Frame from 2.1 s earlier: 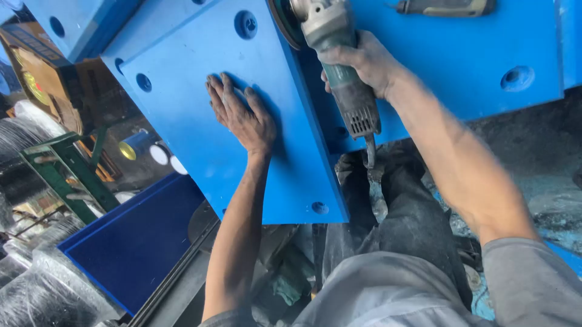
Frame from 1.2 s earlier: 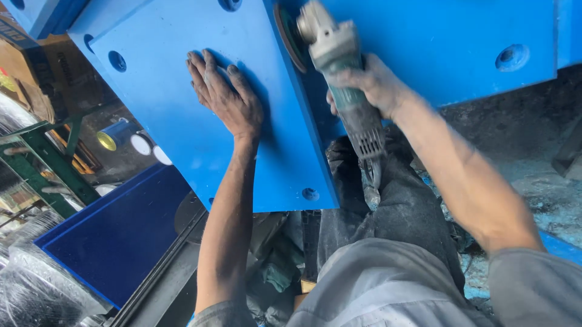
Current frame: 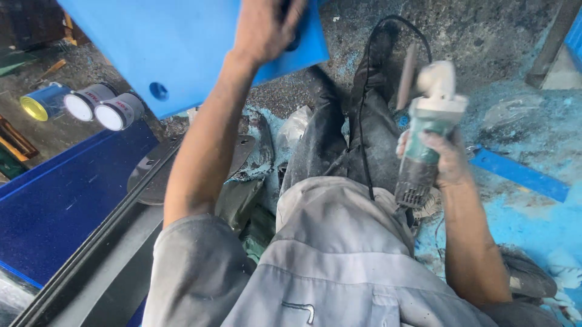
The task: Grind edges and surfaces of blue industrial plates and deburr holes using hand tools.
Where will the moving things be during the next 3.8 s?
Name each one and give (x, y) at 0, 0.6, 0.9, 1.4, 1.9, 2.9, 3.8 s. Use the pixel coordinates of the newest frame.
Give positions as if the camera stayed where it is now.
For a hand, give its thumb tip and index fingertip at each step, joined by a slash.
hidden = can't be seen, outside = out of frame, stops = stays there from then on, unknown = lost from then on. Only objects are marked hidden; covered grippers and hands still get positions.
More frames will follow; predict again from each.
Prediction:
angle grinder: (429, 134) (460, 164) (465, 160) (511, 136) (443, 117) (402, 41) outside
blue plate with corner holes: (200, 36) (227, 13) (240, 9) (262, 11) outside outside outside
left hand: (301, 8)/(290, 1) (151, 83)/(122, 90) (169, 92)/(164, 105) (286, 48)/(279, 50) (131, 92)/(135, 103) outside outside
right hand: (422, 137)/(416, 115) (475, 169)/(451, 152) (479, 169)/(453, 151) (548, 137)/(509, 129) (445, 120)/(435, 94) (400, 51)/(380, 43) outside

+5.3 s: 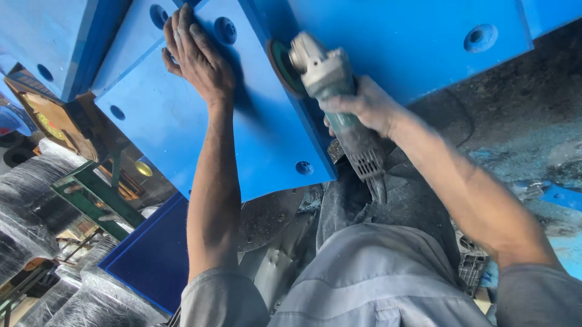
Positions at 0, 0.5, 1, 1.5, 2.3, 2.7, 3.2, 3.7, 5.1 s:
angle grinder: (336, 102) (342, 101) (390, 213) (440, 229) (437, 216) (397, 173) (281, 49) (293, 61) (484, 291)
blue plate with corner holes: (211, 109) (211, 109) (211, 109) (219, 116) (238, 131) (238, 131) (238, 131) (238, 131) (249, 136)
left hand: (197, 31)/(187, 8) (201, 40)/(186, 23) unknown
right hand: (327, 108)/(321, 95) (331, 112)/(325, 97) (384, 224)/(377, 209) (437, 240)/(422, 220) (436, 228)/(422, 210) (390, 183)/(383, 170) (267, 55)/(270, 48) (276, 69)/(280, 59) (492, 304)/(471, 273)

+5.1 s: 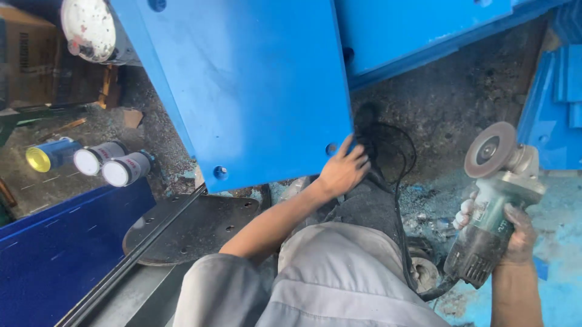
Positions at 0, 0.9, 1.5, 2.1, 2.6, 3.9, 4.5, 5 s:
angle grinder: (496, 207) (497, 94) (455, 42) outside outside outside outside outside
blue plate with corner holes: (250, 73) (206, 57) (206, 63) (201, 36) (201, 36) (201, 36) (201, 36) (217, 66)
left hand: (359, 174)/(363, 165) (195, 157)/(187, 163) (187, 112)/(170, 139) (417, 123)/(401, 86) (450, 107)/(450, 59) outside outside (157, 118)/(149, 140)
right hand: (509, 210)/(477, 199) (476, 136)/(456, 126) (437, 91)/(416, 92) (477, 42)/(456, 41) outside unknown

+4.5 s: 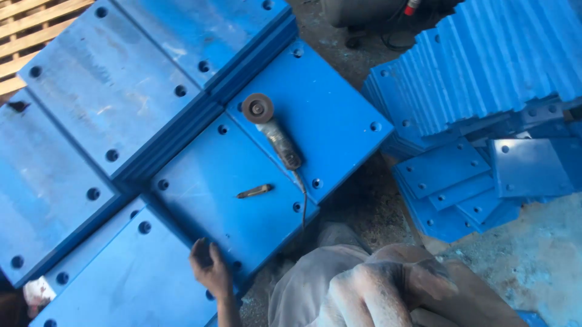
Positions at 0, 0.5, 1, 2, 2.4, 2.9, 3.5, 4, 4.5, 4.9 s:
blue plate with corner holes: (141, 286) (158, 286) (166, 287) (330, 184) (496, 67) (569, 29) outside (568, 4) hidden hidden
left hand: (211, 245)/(199, 242) outside outside (303, 232)/(279, 214) (453, 93)/(440, 95) (575, 52)/(533, 56) outside/(545, 31) (351, 157)/(348, 159) (346, 200)/(339, 189) (348, 207)/(328, 189)

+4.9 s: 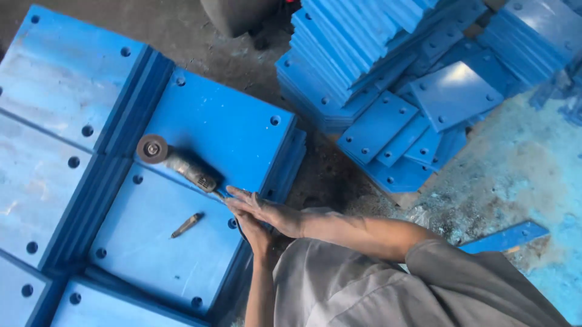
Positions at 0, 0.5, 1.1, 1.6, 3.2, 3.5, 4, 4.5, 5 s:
blue plate with corner holes and shavings: (118, 313) (118, 313) (187, 326) (211, 317) hidden hidden (183, 289) (151, 302) (155, 315)
hand deburring tool: (187, 225) (187, 225) (187, 225) (174, 271) outside outside outside outside outside
left hand: (251, 210)/(232, 200) (237, 256)/(229, 249) outside outside unknown
right hand: (256, 199)/(231, 190) (271, 215)/(265, 204) (197, 233)/(184, 225) (173, 277)/(166, 275) outside outside outside outside outside

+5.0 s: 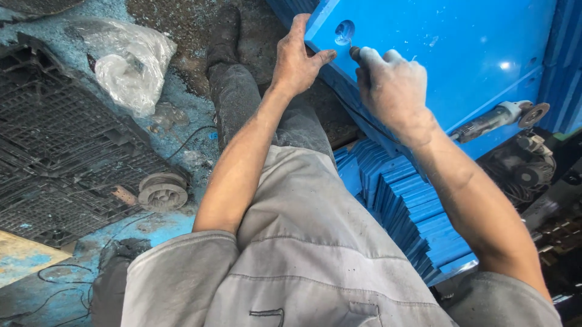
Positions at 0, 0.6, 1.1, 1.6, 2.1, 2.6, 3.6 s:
blue plate with corner holes and shavings: (436, 41) (442, 25) (433, 39) (451, 25) outside outside outside
hand deburring tool: (359, 57) (372, 20) (351, 33) (430, 89) (510, 54) (482, 89) (567, 14)
left hand: (334, 52)/(318, 20) (333, 53)/(319, 20) (332, 57)/(317, 24) (343, 59)/(335, 10) outside outside outside
right hand: (361, 65)/(358, 51) (367, 23)/(371, 22) (353, 34)/(349, 24) (438, 89)/(432, 82) (508, 56)/(501, 60) (480, 86)/(475, 87) (563, 22)/(564, 22)

